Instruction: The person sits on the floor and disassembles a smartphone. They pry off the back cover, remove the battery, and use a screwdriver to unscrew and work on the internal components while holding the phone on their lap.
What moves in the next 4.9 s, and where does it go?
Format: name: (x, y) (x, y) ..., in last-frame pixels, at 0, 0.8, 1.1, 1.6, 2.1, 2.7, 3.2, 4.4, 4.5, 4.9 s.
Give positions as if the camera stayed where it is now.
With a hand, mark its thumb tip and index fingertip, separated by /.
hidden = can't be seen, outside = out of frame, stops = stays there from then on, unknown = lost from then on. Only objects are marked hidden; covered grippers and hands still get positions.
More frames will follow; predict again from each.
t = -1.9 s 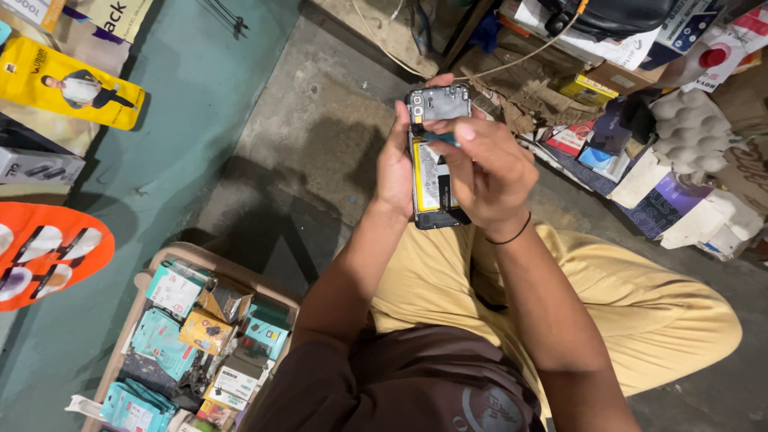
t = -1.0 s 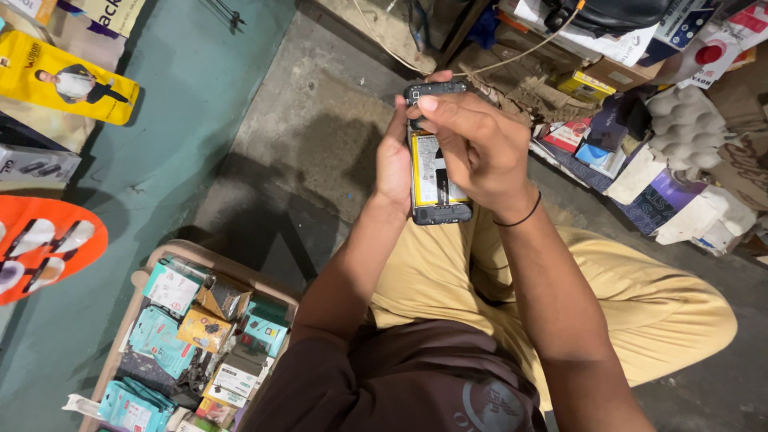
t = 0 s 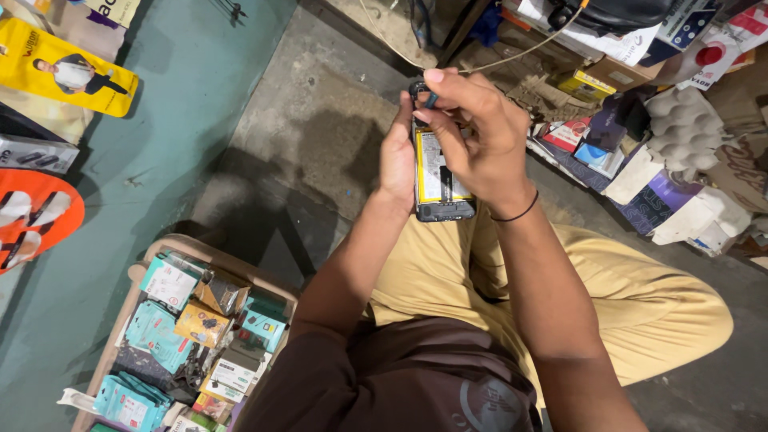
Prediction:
opened smartphone with exposed battery: (443, 150) (443, 148) (443, 148) (440, 146) (433, 131) (442, 123) stops
small teal screwdriver: (428, 101) (433, 100) (429, 97) (423, 91) (416, 85) (423, 65) (428, 63) (434, 55) stops
left hand: (404, 86)/(453, 67) (405, 78)/(452, 71) (407, 80)/(453, 65) (412, 73)/(463, 60) (413, 49)/(459, 35) (423, 32)/(460, 28) stops
right hand: (423, 108)/(436, 73) (419, 107)/(442, 72) (424, 111)/(425, 84) (412, 108)/(425, 81) (415, 90)/(414, 54) (421, 69)/(414, 30) (434, 65)/(423, 22) (430, 67)/(438, 16) (435, 68)/(437, 23) (423, 70)/(437, 17)

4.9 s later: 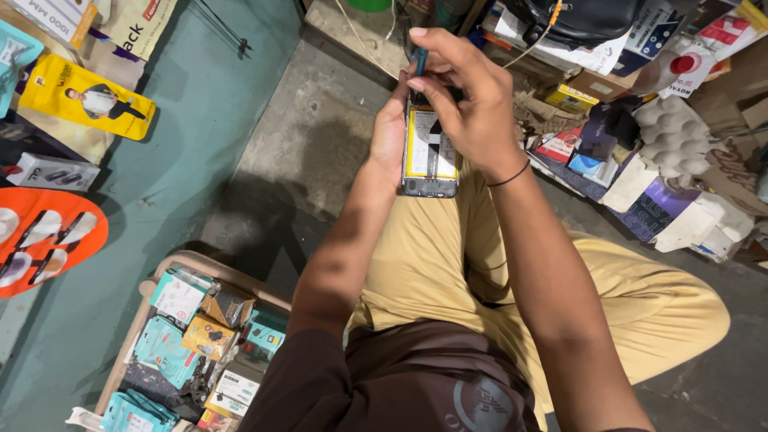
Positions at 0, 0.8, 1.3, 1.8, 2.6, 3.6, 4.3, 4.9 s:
small teal screwdriver: (420, 66) (415, 67) (421, 66) (418, 70) (426, 58) (456, 73) (445, 72) (435, 72)
left hand: (406, 49)/(447, 43) (407, 47)/(441, 37) (407, 50)/(446, 46) (413, 55)/(440, 44) (406, 51)/(445, 46) (407, 52)/(462, 37) (404, 53)/(454, 41) (403, 49)/(449, 50)
right hand: (409, 80)/(418, 30) (405, 81)/(413, 31) (417, 82)/(423, 31) (411, 86)/(423, 31) (425, 74)/(437, 20) (430, 79)/(470, 27) (433, 80)/(449, 38) (437, 81)/(440, 37)

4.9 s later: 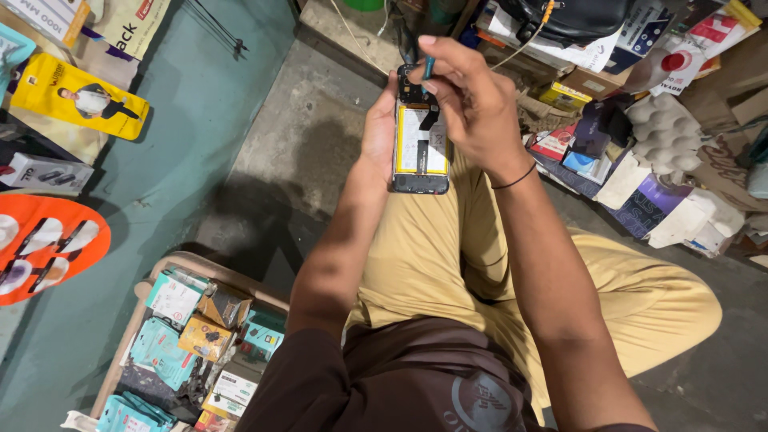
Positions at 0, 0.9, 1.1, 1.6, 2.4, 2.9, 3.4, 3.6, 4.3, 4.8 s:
opened smartphone with exposed battery: (422, 130) (422, 130) (423, 129) (425, 133) (396, 184) (383, 234) (392, 256) (394, 258) (403, 263) (413, 266)
small teal screwdriver: (427, 72) (433, 76) (434, 76) (421, 99) (390, 156) (371, 221) (387, 250) (386, 263) (407, 259) (421, 263)
left hand: (396, 50)/(442, 51) (396, 54)/(442, 48) (397, 49)/(441, 53) (398, 55)/(435, 62) (344, 111)/(375, 116) (323, 160)/(376, 160) (334, 183)/(389, 179) (336, 183)/(383, 183) (353, 186)/(407, 190) (368, 191)/(414, 200)
right hand: (429, 81)/(431, 38) (423, 80)/(437, 37) (430, 82)/(437, 41) (418, 92)/(426, 54) (375, 157)/(381, 128) (374, 216)/(363, 200) (378, 238)/(379, 239) (383, 247)/(381, 257) (401, 256)/(412, 251) (403, 257)/(419, 248)

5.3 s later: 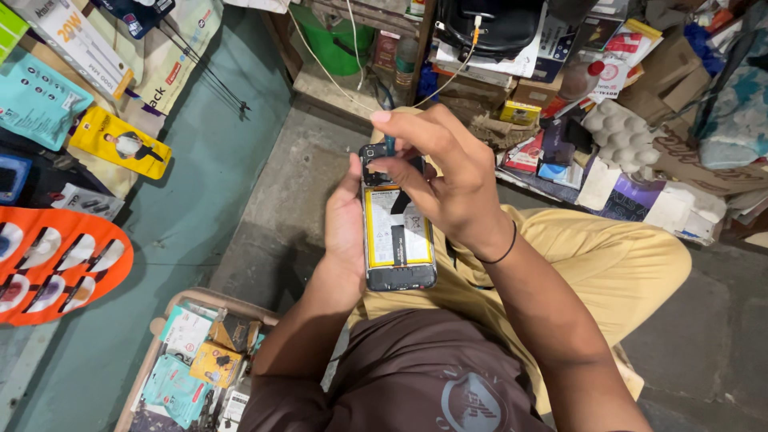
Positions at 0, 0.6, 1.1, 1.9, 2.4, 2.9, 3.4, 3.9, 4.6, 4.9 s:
opened smartphone with exposed battery: (397, 215) (401, 218) (404, 220) (406, 218) (402, 219) (395, 216) (375, 214) (368, 218) stops
small teal screwdriver: (390, 146) (394, 154) (397, 159) (403, 152) (398, 149) (385, 154) (358, 152) (351, 155) (386, 133) (397, 131)
left hand: (352, 154)/(398, 152) (358, 157)/(399, 154) (362, 162)/(396, 158) (368, 157)/(402, 155) (365, 157)/(407, 161) (355, 161)/(402, 159) (332, 163)/(372, 155) (326, 164)/(367, 152) (321, 168)/(372, 150) (321, 168)/(372, 149)
right hand: (373, 164)/(381, 114) (378, 168)/(385, 121) (391, 175)/(393, 131) (404, 165)/(400, 122) (394, 169)/(397, 124) (384, 172)/(384, 121) (357, 167)/(348, 124) (353, 167)/(342, 125) (386, 142)/(400, 101) (395, 139)/(411, 102)

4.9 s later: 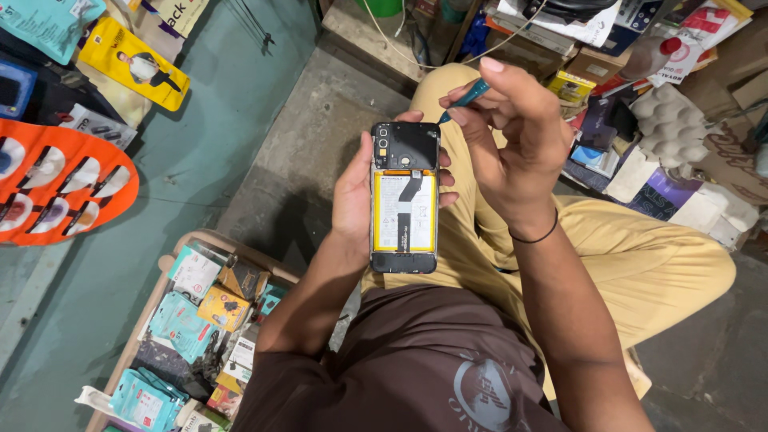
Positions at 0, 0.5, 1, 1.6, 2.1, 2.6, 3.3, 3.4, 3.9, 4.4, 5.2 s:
small teal screwdriver: (464, 100) (458, 104) (444, 107) (439, 109) (444, 105) (441, 109) (446, 99) (443, 105) (447, 103) (455, 96) hidden
right hand: (456, 108)/(492, 67) (452, 109)/(481, 72) (436, 113)/(461, 78) (437, 114)/(449, 81) (438, 117)/(454, 76) (434, 118)/(450, 81) (440, 112)/(460, 71) (433, 118)/(458, 74) (437, 114)/(457, 71) (446, 108)/(479, 54) unknown

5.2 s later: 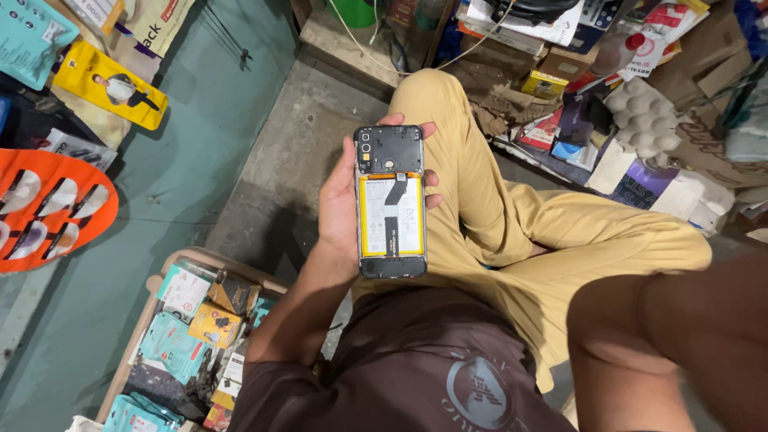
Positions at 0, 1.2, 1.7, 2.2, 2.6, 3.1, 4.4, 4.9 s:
small teal screwdriver: hidden hidden hidden hidden (480, 148) (466, 120) (430, 115) (432, 113)

